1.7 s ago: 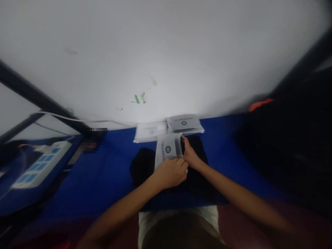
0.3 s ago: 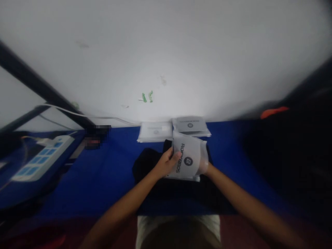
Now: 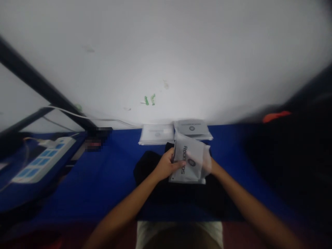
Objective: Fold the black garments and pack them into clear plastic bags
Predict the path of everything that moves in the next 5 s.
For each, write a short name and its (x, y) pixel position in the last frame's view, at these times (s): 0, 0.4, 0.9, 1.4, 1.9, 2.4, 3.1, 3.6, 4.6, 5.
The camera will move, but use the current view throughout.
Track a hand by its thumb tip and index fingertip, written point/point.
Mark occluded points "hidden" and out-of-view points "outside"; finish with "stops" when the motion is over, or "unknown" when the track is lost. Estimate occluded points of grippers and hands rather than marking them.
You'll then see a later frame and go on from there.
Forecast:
frosted plastic zip bag: (189, 159) (185, 155) (179, 153) (177, 143) (179, 141) (180, 144) (185, 147) (185, 143) (189, 128) (192, 127)
black garment: (188, 160) (184, 156) (178, 154) (177, 144) hidden hidden hidden hidden hidden hidden
black garment: (177, 190) (177, 190) (177, 190) (177, 190) (177, 190) (177, 190) (177, 190) (177, 190) (177, 190) (177, 175)
left hand: (187, 163)/(184, 153) (177, 151)/(174, 146) (178, 154)/(176, 147) (160, 141)/(171, 141) (185, 157)/(185, 168) (186, 161)/(181, 171) (188, 167)/(180, 179) (183, 159)/(184, 166) (163, 191)/(163, 192) (152, 205)/(150, 203)
right hand: (188, 160)/(186, 152) (193, 148)/(189, 149) (194, 151)/(189, 146) (190, 155)/(197, 159) (185, 160)/(185, 164) (191, 149)/(196, 154) (206, 139)/(208, 141) (204, 148)/(201, 134) (185, 137)/(186, 126) (205, 204)/(209, 196)

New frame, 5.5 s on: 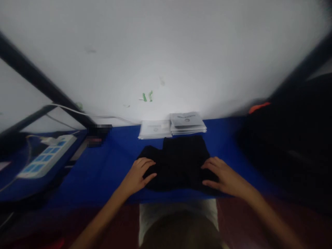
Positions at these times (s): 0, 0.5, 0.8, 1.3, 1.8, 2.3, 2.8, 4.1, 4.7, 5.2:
black garment: (176, 164) (177, 162) (175, 163) (174, 163) (174, 165) (176, 163) (179, 165) (173, 167) (170, 167) (184, 166)
left hand: (155, 174)/(156, 165) (147, 169)/(151, 166) (147, 177)/(151, 179) (142, 179)/(145, 178) (145, 170)/(141, 172) (153, 153)/(152, 150) (171, 145)/(172, 142) (142, 167)/(138, 166) (156, 159)/(154, 154) (175, 161)/(173, 156)
right hand: (205, 182)/(201, 171) (216, 178)/(215, 178) (211, 177)/(207, 169) (207, 167)/(207, 169) (208, 158)/(208, 159) (205, 150)/(202, 146) (202, 142)/(199, 142) (203, 176)/(205, 177) (179, 158)/(181, 165) (204, 155)/(204, 156)

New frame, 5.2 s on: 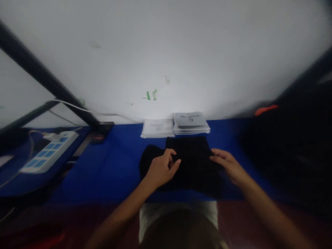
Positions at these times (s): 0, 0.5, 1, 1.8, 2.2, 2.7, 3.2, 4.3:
black garment: (189, 168) (197, 166) (185, 150) (181, 154) (182, 151) (181, 149) (180, 156) (186, 151)
frosted plastic zip bag: (158, 127) (158, 127) (158, 127) (159, 128) (158, 131) (164, 137) (158, 146) (172, 139)
left hand: (179, 162)/(176, 156) (193, 165)/(191, 148) (182, 142)/(178, 129) (151, 130)/(152, 127) (154, 139)/(157, 130) (166, 155)/(168, 152) (171, 151)/(167, 160) (176, 169)/(176, 165)
right hand: (208, 157)/(208, 158) (218, 159)/(219, 154) (191, 162)/(183, 155) (184, 157)/(181, 151) (184, 156)/(181, 150) (183, 152)/(181, 145) (184, 162)/(176, 151) (189, 148)/(185, 138)

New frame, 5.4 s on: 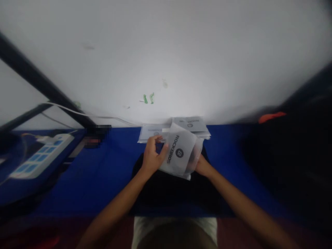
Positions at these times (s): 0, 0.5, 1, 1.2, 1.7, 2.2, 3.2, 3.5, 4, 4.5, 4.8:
black garment: (179, 154) (176, 169) (186, 160) (185, 161) (171, 147) hidden hidden hidden hidden hidden hidden
frosted plastic zip bag: (180, 151) (176, 168) (187, 159) (186, 160) (172, 146) (178, 159) (176, 154) (176, 152) (175, 152) (175, 153) (177, 161)
left hand: (166, 146)/(164, 140) (169, 148)/(170, 154) (181, 160)/(181, 154) (182, 163)/(182, 156) (168, 148)/(166, 143) (172, 152)/(171, 162) (178, 170)/(181, 172) (176, 167)/(177, 170) (177, 168)/(177, 172) (165, 168)/(168, 170) (177, 180)/(180, 180)
right hand: (181, 166)/(180, 145) (180, 166)/(175, 159) unknown

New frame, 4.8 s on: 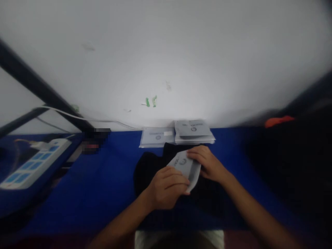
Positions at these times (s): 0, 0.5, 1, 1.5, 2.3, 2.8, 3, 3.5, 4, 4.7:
frosted plastic zip bag: (185, 168) (203, 141) (194, 128) (193, 129) (196, 127) stops
black garment: (192, 195) (192, 195) (192, 195) (192, 195) (181, 194) (184, 187) (184, 184) (185, 178) (182, 185) (174, 187)
left hand: (186, 190)/(189, 191) (171, 154)/(172, 157) (184, 170)/(183, 167) (187, 177)/(185, 169) (156, 232)/(155, 216) (150, 201)/(152, 199) (154, 174)/(155, 173) (172, 160)/(173, 156) (168, 190)/(173, 191) (142, 179)/(141, 172)
right hand: (194, 165)/(188, 158) (211, 147)/(212, 146) (187, 138)/(187, 123) (182, 144)/(181, 128) (221, 230)/(218, 218) (230, 204)/(223, 196) (220, 175)/(217, 173) (207, 156)/(203, 151) (224, 195)/(218, 193) (204, 191)/(202, 192)

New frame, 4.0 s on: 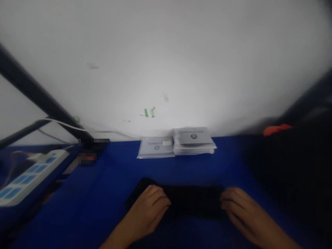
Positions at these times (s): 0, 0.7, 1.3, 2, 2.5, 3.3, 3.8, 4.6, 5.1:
black garment: (179, 200) (171, 202) (197, 202) (195, 198) (179, 190) (180, 189) (185, 191) stops
frosted plastic zip bag: (156, 147) (156, 147) (156, 147) (156, 147) (157, 146) (148, 163) (153, 183) (154, 181) (153, 177)
left hand: (166, 206)/(171, 207) (139, 194)/(138, 185) (179, 207)/(180, 200) (178, 190)/(177, 171) (157, 157)/(159, 152) (148, 173)/(152, 174) (162, 181)/(161, 187) (162, 182)/(161, 186) (162, 184)/(163, 180)
right hand: (227, 211)/(220, 209) (204, 207)/(202, 208) (209, 189)/(206, 188) (211, 190)/(213, 170) (179, 190)/(173, 176) (179, 186)/(174, 172) (183, 182)/(179, 169) (186, 177)/(182, 165) (185, 179)/(178, 167)

